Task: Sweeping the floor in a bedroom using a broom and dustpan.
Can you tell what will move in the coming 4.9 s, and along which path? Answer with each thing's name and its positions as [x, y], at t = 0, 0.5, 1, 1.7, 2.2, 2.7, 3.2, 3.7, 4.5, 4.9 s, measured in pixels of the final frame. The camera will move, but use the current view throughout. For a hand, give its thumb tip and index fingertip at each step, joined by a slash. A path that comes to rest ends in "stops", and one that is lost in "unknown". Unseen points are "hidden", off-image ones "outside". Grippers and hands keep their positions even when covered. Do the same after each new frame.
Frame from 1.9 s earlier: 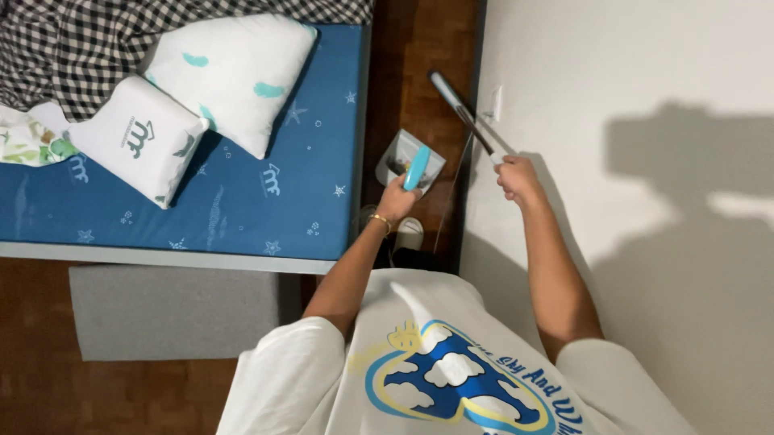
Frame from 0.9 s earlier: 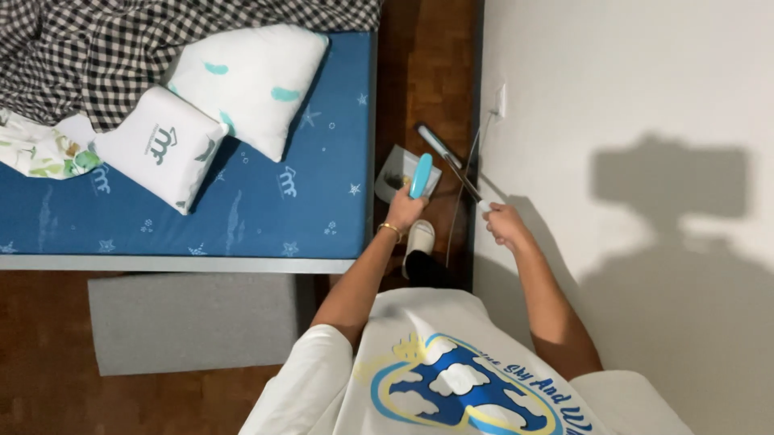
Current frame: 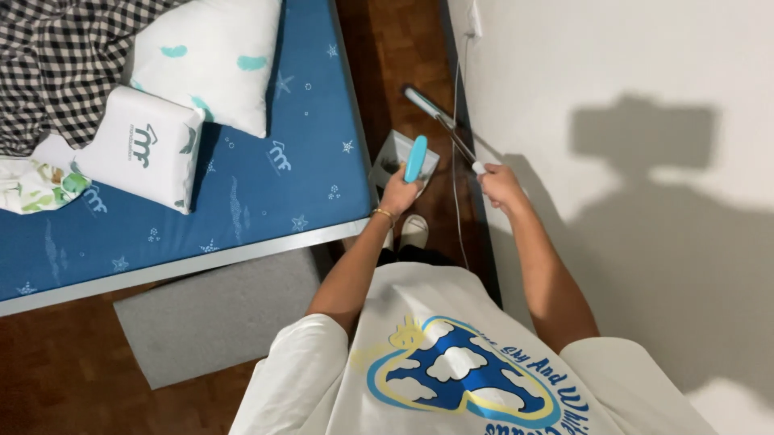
broom with metal pole and white grip: [449, 128] [450, 153] [444, 193] [446, 227] [453, 226] [440, 255] [428, 296] [414, 363] [393, 376] [384, 365]
gray dustpan with turquoise handle: [408, 162] [412, 174] [410, 189] [416, 240] [413, 265] [401, 276] [399, 295] [391, 335] [355, 351] [344, 349]
left hand: [424, 185]/[415, 172] [426, 203]/[419, 187] [425, 223]/[422, 204] [421, 275]/[420, 252] [421, 297]/[417, 284] [411, 309]/[408, 303] [413, 315]/[411, 307] [404, 353]/[400, 330] [367, 371]/[364, 346] [355, 379]/[354, 352]
right hand: [481, 177]/[487, 166] [472, 203]/[472, 199] [464, 238]/[474, 231] [459, 274]/[468, 267] [462, 268]/[463, 263] [443, 307]/[453, 300] [460, 321]/[462, 328] [451, 376]/[450, 383] [431, 408]/[430, 412] [399, 412]/[404, 395]

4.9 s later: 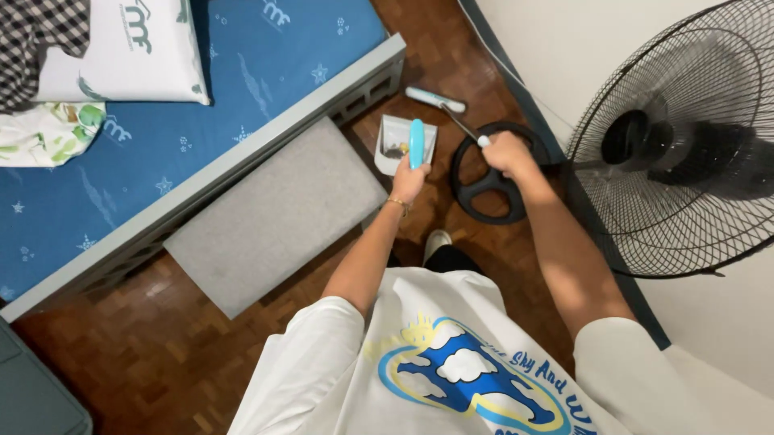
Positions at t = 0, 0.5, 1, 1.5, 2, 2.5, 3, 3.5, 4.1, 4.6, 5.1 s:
broom with metal pole and white grip: [455, 117] [464, 175] [480, 215] [485, 205] [479, 187] [471, 270] [488, 275] [471, 272] [441, 349] [436, 385] [432, 338]
gray dustpan with turquoise handle: [408, 146] [421, 176] [442, 230] [438, 261] [434, 279] [440, 284] [446, 318] [434, 349] [414, 384] [406, 396] [391, 415]
left hand: [430, 167]/[419, 153] [441, 196]/[431, 183] [456, 244]/[450, 235] [453, 277]/[447, 266] [455, 304]/[441, 288] [454, 302]/[443, 291] [456, 335]/[446, 328] [447, 374]/[435, 363] [430, 403]/[420, 390] [411, 416]/[404, 404] outside/[380, 422]
right hand: [489, 151]/[487, 147] [504, 216]/[498, 202] [526, 250]/[525, 236] [521, 244]/[519, 233] [503, 232]/[501, 219] [512, 314]/[506, 295] [547, 289]/[541, 270] [513, 304]/[507, 289] [494, 369]/[486, 351] [500, 385]/[490, 375] [466, 350]/[466, 332]

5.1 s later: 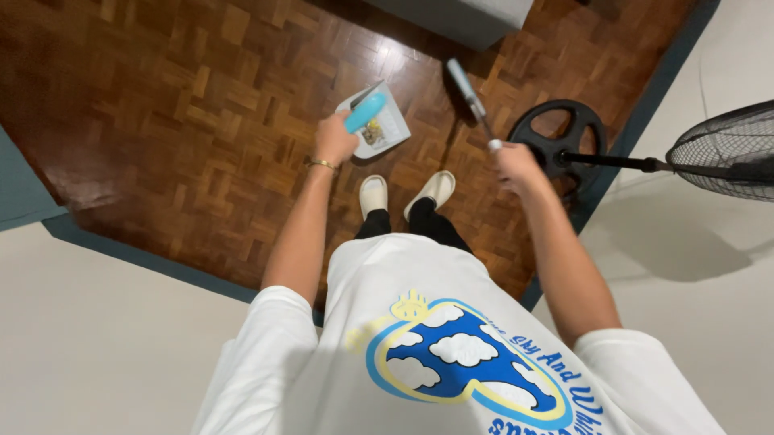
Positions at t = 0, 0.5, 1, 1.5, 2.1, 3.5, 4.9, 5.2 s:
broom with metal pole and white grip: [478, 111] [401, 139] [423, 110] [383, 98] [338, 148] [345, 215] [322, 295] [339, 321]
gray dustpan with turquoise handle: [373, 120] [367, 126] [334, 133] [300, 154] [296, 165] [315, 278] [335, 362] [336, 369]
left hand: [349, 136]/[353, 116] [347, 137]/[353, 120] [316, 153]/[311, 142] [285, 183]/[282, 178] [285, 187]/[281, 178] [328, 308]/[320, 300] [356, 378]/[348, 374] [355, 382]/[349, 379]
right hand: [493, 146]/[499, 144] [426, 183]/[427, 174] [475, 153]/[468, 144] [417, 139]/[414, 131] [400, 163]/[399, 152] [401, 237]/[404, 225] [362, 282]/[363, 278] [379, 309]/[373, 293]

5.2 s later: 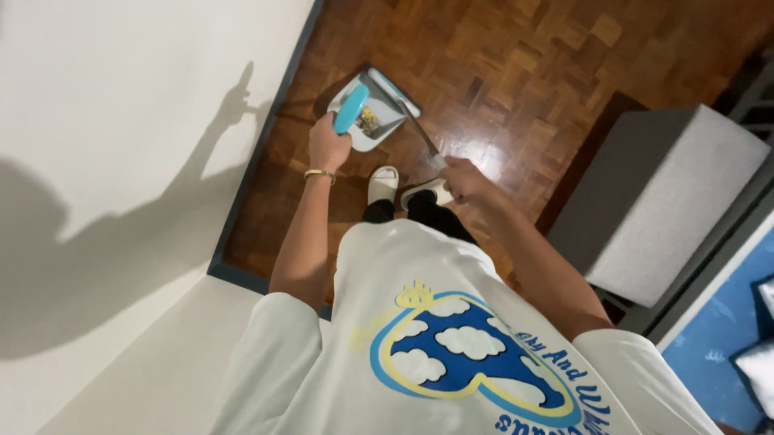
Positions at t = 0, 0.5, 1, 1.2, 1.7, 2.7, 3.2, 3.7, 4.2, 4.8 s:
broom with metal pole and white grip: [414, 121] [427, 82] outside outside [363, 46] [356, 66] [316, 160] [305, 232] [353, 192] [328, 189]
gray dustpan with turquoise handle: [364, 112] [349, 107] [326, 75] [323, 65] [310, 81] [272, 218] [271, 246] [281, 247] [297, 251] [276, 277]
left hand: [345, 137]/[342, 128] [324, 133]/[316, 122] [315, 111]/[309, 102] [310, 112]/[308, 105] [302, 121]/[292, 110] [273, 258]/[255, 246] [274, 279]/[258, 268] [278, 279]/[261, 270] [284, 297]/[270, 287] [262, 318]/[246, 307]
right hand: [440, 171]/[442, 163] [479, 103]/[485, 102] outside outside [415, 120]/[412, 110] [411, 72]/[415, 79] [357, 187]/[361, 187] [354, 223]/[356, 225] [403, 172]/[406, 173] [360, 184]/[367, 194]

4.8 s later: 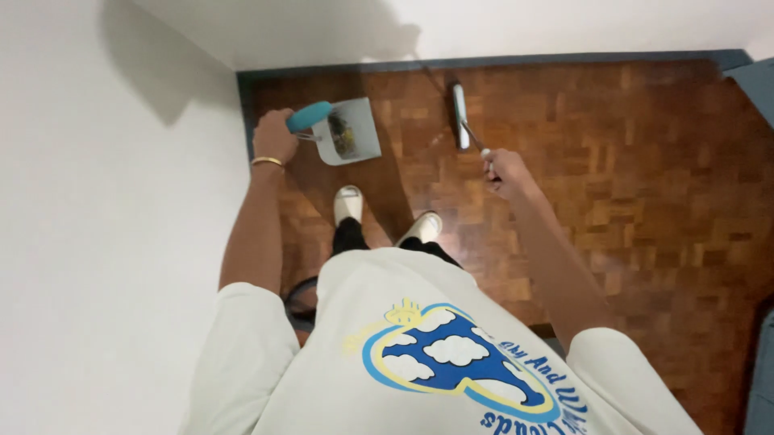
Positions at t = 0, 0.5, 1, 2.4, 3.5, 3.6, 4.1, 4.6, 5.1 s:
broom with metal pole and white grip: [468, 129] [349, 110] [360, 113] [509, 175] [509, 185] [508, 186] [497, 185] [469, 176] [371, 149]
gray dustpan with turquoise handle: [339, 129] [299, 112] [317, 109] [437, 136] [447, 141] [449, 143] [443, 142] [430, 144] [401, 150]
left hand: [291, 136]/[293, 114] [268, 116]/[270, 98] [306, 114]/[301, 102] [472, 159]/[465, 142] [493, 185]/[475, 168] [498, 186]/[478, 172] [492, 188]/[472, 175] [451, 158]/[453, 158] [378, 142]/[378, 127]
right hand: [486, 153]/[484, 164] [360, 152]/[358, 158] [407, 155]/[405, 161] [512, 159]/[512, 166] [517, 173]/[510, 184] [515, 175]/[508, 185] [513, 175]/[507, 184] [496, 167]/[484, 167] [437, 152]/[435, 148]

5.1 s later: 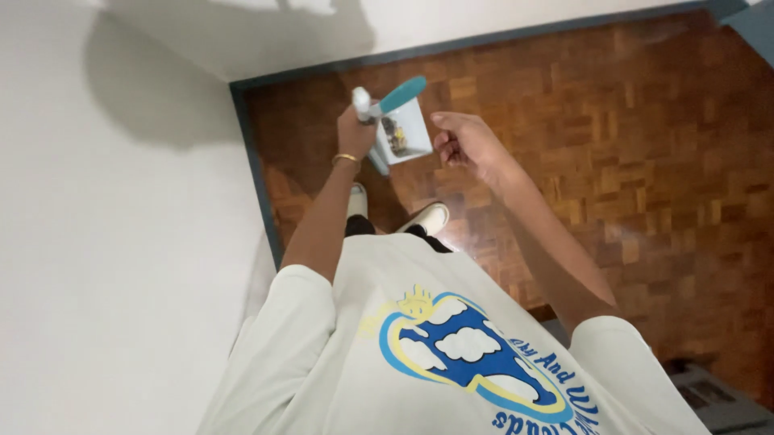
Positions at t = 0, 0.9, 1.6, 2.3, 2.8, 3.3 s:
broom with metal pole and white grip: [369, 127] [203, 71] [161, 70] [137, 72] [128, 67] [137, 70]
gray dustpan with turquoise handle: [399, 126] [270, 86] [240, 80] [213, 82] [211, 85] [206, 84]
left hand: [376, 122]/[373, 106] [215, 80]/[205, 56] [159, 68]/[149, 59] [116, 45]/[122, 50] [117, 44]/[121, 56] [223, 65]/[234, 70]
right hand: [436, 117]/[433, 115] [344, 99]/[351, 103] [283, 78]/[282, 81] [200, 89]/[195, 85] [193, 83]/[189, 81] [234, 92]/[235, 81]

